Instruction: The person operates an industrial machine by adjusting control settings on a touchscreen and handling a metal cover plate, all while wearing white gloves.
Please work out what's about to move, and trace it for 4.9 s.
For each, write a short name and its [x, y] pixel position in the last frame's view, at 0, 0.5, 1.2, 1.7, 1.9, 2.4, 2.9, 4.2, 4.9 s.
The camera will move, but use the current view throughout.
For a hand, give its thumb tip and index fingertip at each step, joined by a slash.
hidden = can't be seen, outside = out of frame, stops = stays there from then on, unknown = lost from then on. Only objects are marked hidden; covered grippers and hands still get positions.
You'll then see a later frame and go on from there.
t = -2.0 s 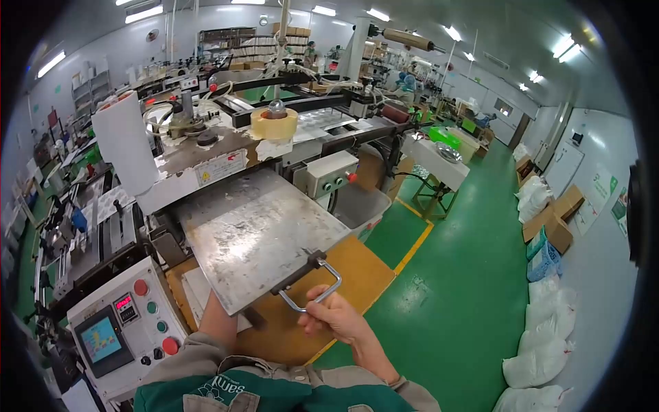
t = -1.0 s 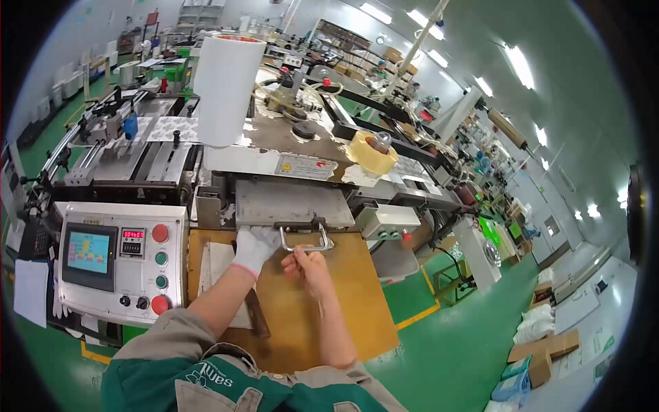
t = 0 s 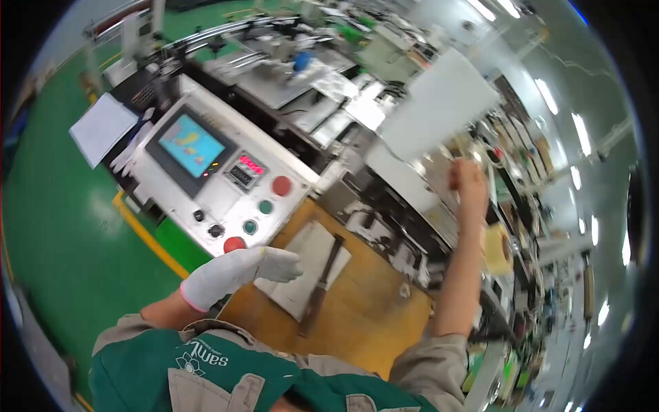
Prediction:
left hand: [262, 249]/[295, 259] [226, 234]/[259, 240] [65, 236]/[89, 218] [88, 145]/[115, 137] [116, 95]/[137, 92] [205, 63]/[209, 60] [216, 64]/[219, 62] [215, 64]/[215, 63] [212, 63]/[218, 58]
right hand: [457, 161]/[449, 166] [462, 130]/[463, 121] [317, 303]/[314, 295] [290, 327]/[290, 322] [252, 261]/[264, 251] [247, 218]/[263, 207] [249, 212]/[262, 205] [217, 229]/[224, 218] [199, 221]/[203, 218]

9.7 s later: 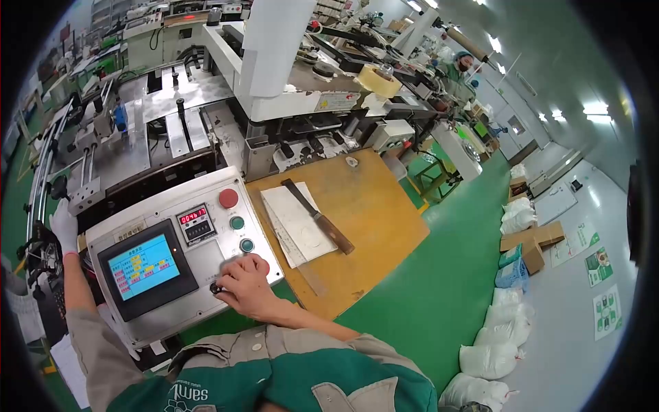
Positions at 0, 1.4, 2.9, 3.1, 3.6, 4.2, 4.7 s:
left hand: [65, 211]/[65, 198] [54, 219]/[50, 209] [221, 296]/[212, 291] stops
right hand: [220, 296]/[221, 284] [307, 270]/[307, 267] [304, 273]/[302, 269] stops

